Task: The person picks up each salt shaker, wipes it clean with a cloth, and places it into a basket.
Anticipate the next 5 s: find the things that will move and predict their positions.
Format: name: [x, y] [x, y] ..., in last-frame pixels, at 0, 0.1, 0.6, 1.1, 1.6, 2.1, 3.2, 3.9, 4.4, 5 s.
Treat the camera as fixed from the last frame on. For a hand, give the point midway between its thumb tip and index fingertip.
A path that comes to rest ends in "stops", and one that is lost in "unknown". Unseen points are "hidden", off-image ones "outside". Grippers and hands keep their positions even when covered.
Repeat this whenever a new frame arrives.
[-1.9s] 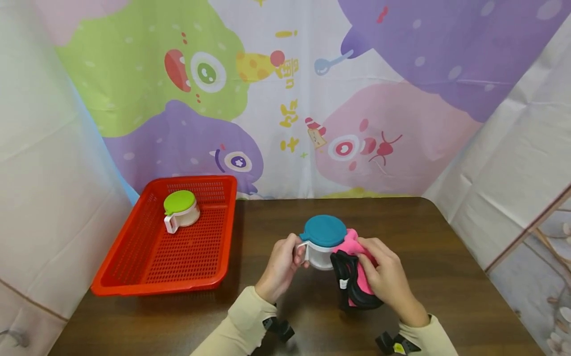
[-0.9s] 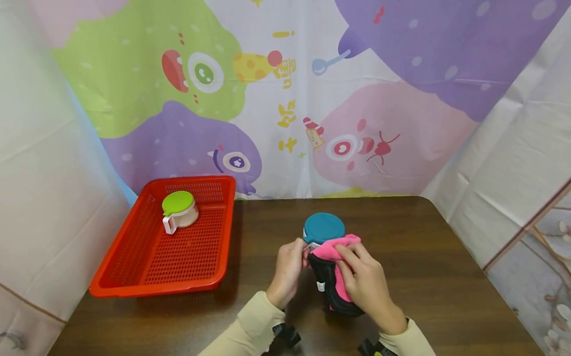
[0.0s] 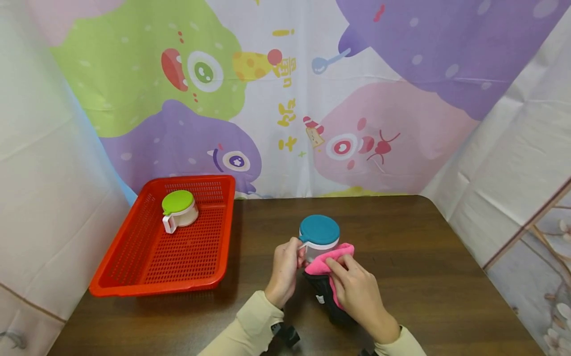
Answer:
salt shaker with teal lid: [319, 240] [319, 241] [320, 240] [320, 238] [315, 235] [310, 232] [318, 235] stops
pink and black cloth: [331, 280] [331, 281] [330, 275] [326, 275] [322, 278] [328, 277] [329, 268] [326, 276] [332, 279] [333, 270]
left hand: [298, 246] [298, 246] [301, 245] [300, 244] [295, 241] [289, 238] [297, 242] [290, 241] [288, 240] [293, 243]
right hand: [323, 263] [324, 263] [325, 258] [317, 257] [314, 263] [321, 261] [324, 249] [322, 260] [329, 257] [330, 247]

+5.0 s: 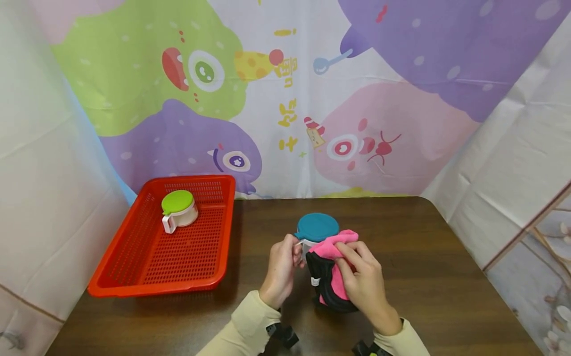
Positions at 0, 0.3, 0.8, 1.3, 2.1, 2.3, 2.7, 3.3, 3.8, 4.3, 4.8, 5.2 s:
salt shaker with teal lid: [316, 236] [314, 236] [313, 241] [312, 242] [314, 237] [313, 238] [309, 237] [309, 237] [308, 242] [309, 241] [310, 245] [310, 248]
pink and black cloth: [334, 271] [333, 270] [340, 268] [339, 267] [323, 268] [320, 270] [319, 269] [326, 277] [333, 270] [332, 272] [335, 271] [337, 272]
right hand: [330, 248] [330, 246] [338, 241] [339, 240] [319, 250] [315, 253] [316, 254] [324, 250] [335, 242] [331, 244] [335, 243] [337, 242]

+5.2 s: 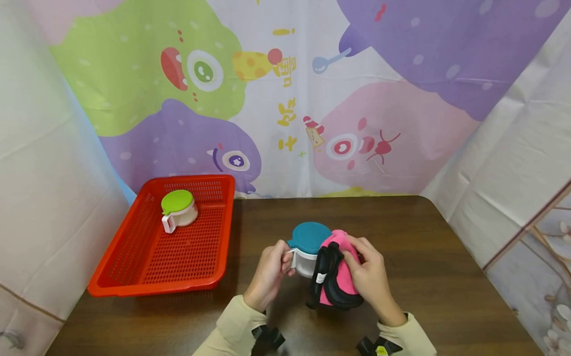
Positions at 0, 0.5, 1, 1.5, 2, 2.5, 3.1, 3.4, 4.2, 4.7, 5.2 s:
salt shaker with teal lid: [310, 247] [311, 253] [311, 259] [311, 261] [310, 261] [311, 269] [311, 277] [309, 274] [306, 265] [310, 271] [313, 278]
pink and black cloth: [336, 271] [341, 272] [344, 273] [345, 277] [347, 278] [349, 280] [349, 282] [347, 281] [343, 282] [349, 278] [351, 275]
left hand: [285, 251] [283, 253] [281, 255] [280, 254] [282, 255] [280, 258] [279, 261] [277, 257] [275, 254] [279, 257] [281, 261]

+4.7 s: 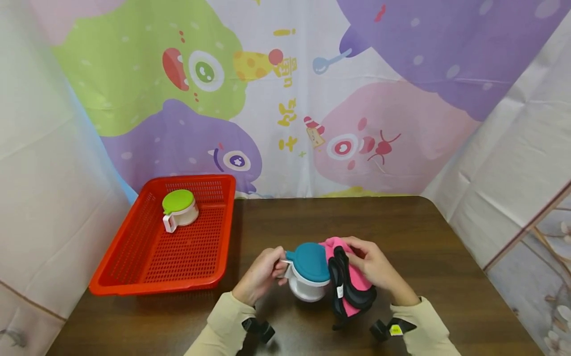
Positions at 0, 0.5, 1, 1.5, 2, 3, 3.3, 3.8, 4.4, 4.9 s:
salt shaker with teal lid: [310, 271] [313, 277] [316, 284] [318, 290] stops
pink and black cloth: [349, 278] [351, 275] [350, 274] [347, 273] [344, 270] [335, 267] [334, 267] [337, 269] [341, 271] [332, 262]
left hand: [279, 257] [281, 261] [284, 263] stops
right hand: [332, 245] [330, 245] [326, 246] [319, 247] [313, 248] [303, 251] [301, 253] [301, 258] [305, 255] [309, 248]

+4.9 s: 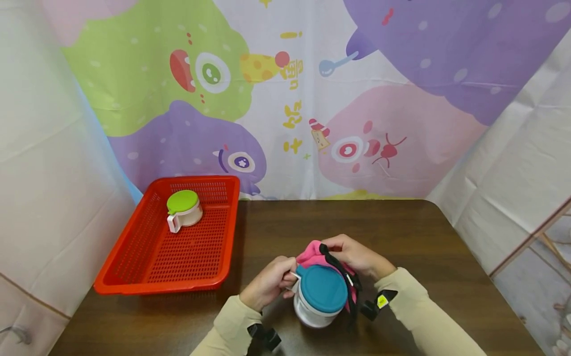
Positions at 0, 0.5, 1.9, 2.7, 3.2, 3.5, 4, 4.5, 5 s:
salt shaker with teal lid: [320, 295] [321, 297] [323, 293] [316, 277] [312, 271] [310, 267] [307, 264] [303, 262] [299, 259]
pink and black cloth: [335, 265] [332, 267] [345, 275] [346, 283] [341, 275] [338, 268] [336, 261] [332, 260] [330, 260]
left hand: [289, 268] [290, 269] [289, 266] [282, 255] [278, 253] [275, 251] [272, 249] [269, 247] [266, 246]
right hand: [313, 251] [311, 252] [310, 262] [314, 254] [316, 247] [318, 241] [320, 236] [324, 242] [324, 246]

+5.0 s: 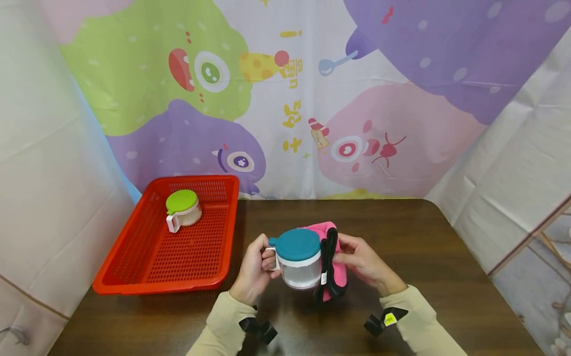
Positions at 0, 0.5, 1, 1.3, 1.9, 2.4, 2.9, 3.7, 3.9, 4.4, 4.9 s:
pink and black cloth: [330, 259] [332, 264] [334, 264] [333, 261] [333, 257] [336, 256] [342, 254] [346, 250] [345, 247] [346, 244] [329, 249]
left hand: [266, 245] [268, 246] [267, 245] [266, 244] [267, 246] [269, 247] [271, 248] [274, 249] [274, 249] [276, 249] [280, 251]
right hand: [323, 246] [322, 248] [324, 244] [326, 241] [329, 238] [332, 238] [335, 238] [335, 235] [335, 235] [336, 232] [325, 246]

